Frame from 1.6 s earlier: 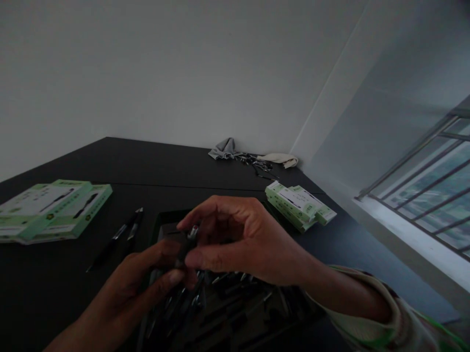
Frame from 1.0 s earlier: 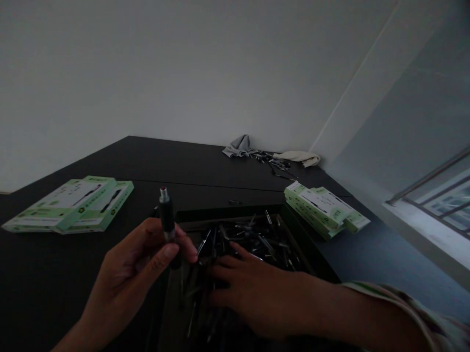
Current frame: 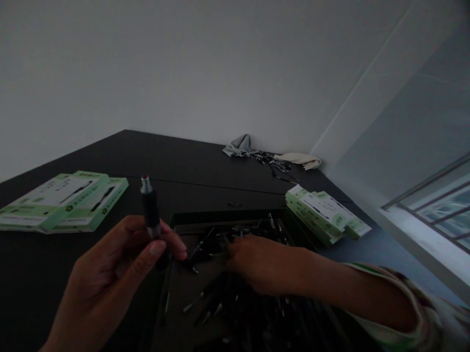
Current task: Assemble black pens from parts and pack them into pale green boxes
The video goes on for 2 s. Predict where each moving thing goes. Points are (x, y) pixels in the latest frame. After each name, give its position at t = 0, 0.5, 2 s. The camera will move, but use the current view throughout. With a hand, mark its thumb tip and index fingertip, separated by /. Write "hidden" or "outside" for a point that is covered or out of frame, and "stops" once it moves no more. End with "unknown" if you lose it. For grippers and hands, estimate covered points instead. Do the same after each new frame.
black pen barrel with rubber grip and exposed spring: (153, 225) (149, 214) (137, 216)
left hand: (160, 241)/(163, 229) (159, 230)/(161, 224) (150, 231)/(154, 227)
right hand: (244, 274)/(236, 277) (201, 262)/(194, 257) (222, 281)/(206, 275)

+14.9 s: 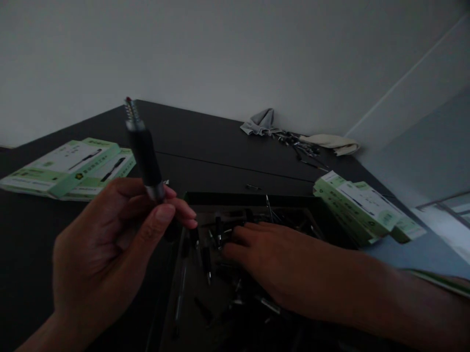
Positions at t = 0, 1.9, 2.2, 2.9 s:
black pen barrel with rubber grip and exposed spring: (153, 183) hidden (128, 173) (90, 158)
right hand: (253, 265)/(227, 264) (256, 253)/(240, 241) outside (214, 261)/(197, 245)

